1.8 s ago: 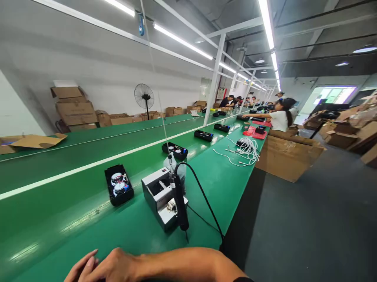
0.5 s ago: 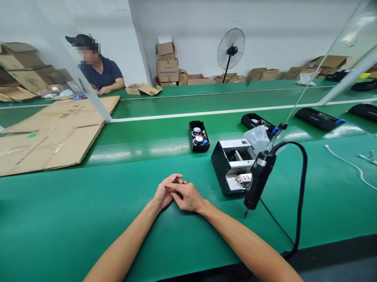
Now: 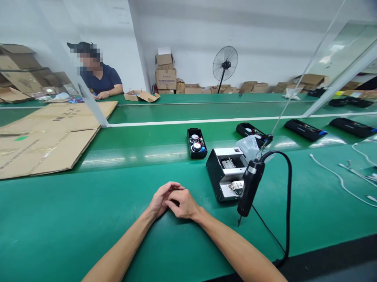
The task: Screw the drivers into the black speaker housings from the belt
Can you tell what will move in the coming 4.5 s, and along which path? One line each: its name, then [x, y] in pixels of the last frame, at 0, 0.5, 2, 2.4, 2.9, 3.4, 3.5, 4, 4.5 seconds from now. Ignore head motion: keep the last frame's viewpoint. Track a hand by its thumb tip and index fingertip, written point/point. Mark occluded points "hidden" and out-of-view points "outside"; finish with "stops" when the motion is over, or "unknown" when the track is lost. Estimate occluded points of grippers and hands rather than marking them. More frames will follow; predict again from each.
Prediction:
left hand: [172, 183]/[179, 186] [173, 188]/[177, 196] [174, 189]/[173, 201] [174, 191]/[181, 198] [172, 188]/[176, 201] [173, 189]/[177, 200] [174, 190]/[179, 198] [174, 189]/[178, 198] [175, 187]/[175, 192]
right hand: [167, 202]/[168, 205] [166, 212]/[179, 213] [160, 218]/[173, 220] [163, 212]/[174, 215] [161, 216]/[172, 219] [163, 213]/[174, 217] [164, 209]/[175, 214] [164, 209]/[174, 214] [171, 197]/[162, 200]

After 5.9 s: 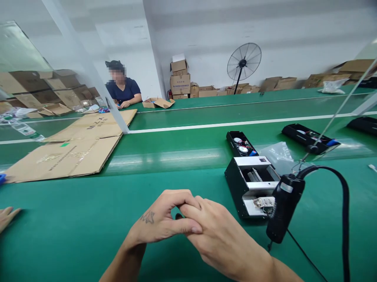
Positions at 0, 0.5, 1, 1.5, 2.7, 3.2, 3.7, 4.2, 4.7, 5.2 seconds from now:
left hand: [205, 229]/[196, 223] [204, 223]/[203, 215] [203, 224]/[198, 215] [189, 184]/[188, 170] [241, 254]/[254, 219] [232, 234]/[249, 215] [240, 252]/[258, 226] [238, 250]/[251, 216] [237, 245]/[249, 213] [239, 250]/[249, 210]
right hand: [192, 223]/[189, 235] [192, 222]/[185, 230] [194, 224]/[179, 225] [229, 178]/[218, 188] [268, 153]/[266, 161] [264, 152]/[263, 160] [268, 154]/[267, 161] [266, 154]/[265, 161] [272, 155]/[271, 161] [270, 155]/[269, 163]

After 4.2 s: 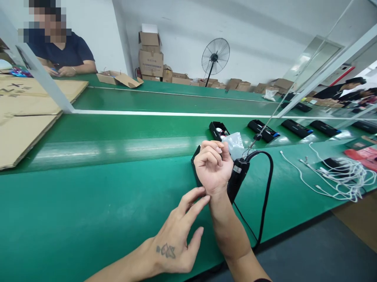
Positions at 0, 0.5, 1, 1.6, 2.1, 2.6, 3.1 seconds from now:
left hand: [196, 229]/[209, 198] [196, 225]/[208, 195] [198, 229]/[208, 193] [197, 228]/[204, 191] [196, 227]/[211, 201] [197, 229]/[207, 194] [200, 209]/[202, 199]
right hand: [225, 142]/[224, 149] [229, 143]/[228, 148] [228, 143]/[227, 150] [230, 142]/[228, 152] [232, 142]/[230, 151] [231, 143]/[229, 153] [227, 145]/[224, 159]

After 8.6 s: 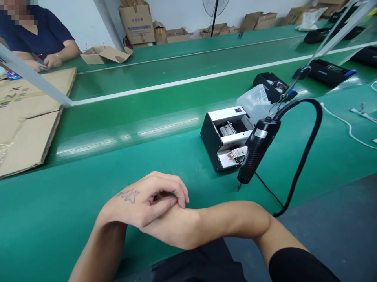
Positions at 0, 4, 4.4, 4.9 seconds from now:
left hand: [178, 200]/[183, 214] [179, 178]/[184, 189] [180, 180]/[187, 188] [162, 163]/[166, 162]

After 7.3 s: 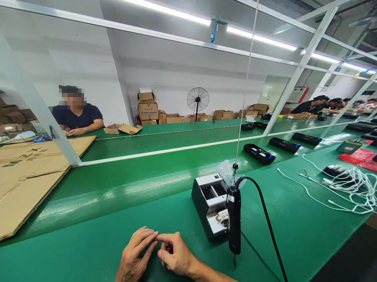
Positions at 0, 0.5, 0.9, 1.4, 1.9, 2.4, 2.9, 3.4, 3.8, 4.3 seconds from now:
left hand: [155, 242]/[158, 235] [154, 242]/[157, 236] [155, 242]/[159, 234] [155, 247]/[162, 239] [152, 250]/[158, 243] [147, 244]/[155, 239] [149, 248]/[158, 240] stops
right hand: [158, 255]/[148, 245] [157, 256]/[147, 241] [155, 262]/[147, 246] [155, 261]/[154, 264] [155, 261]/[146, 260] [155, 267]/[142, 252] [154, 265]/[142, 253] [155, 265]/[143, 253] stops

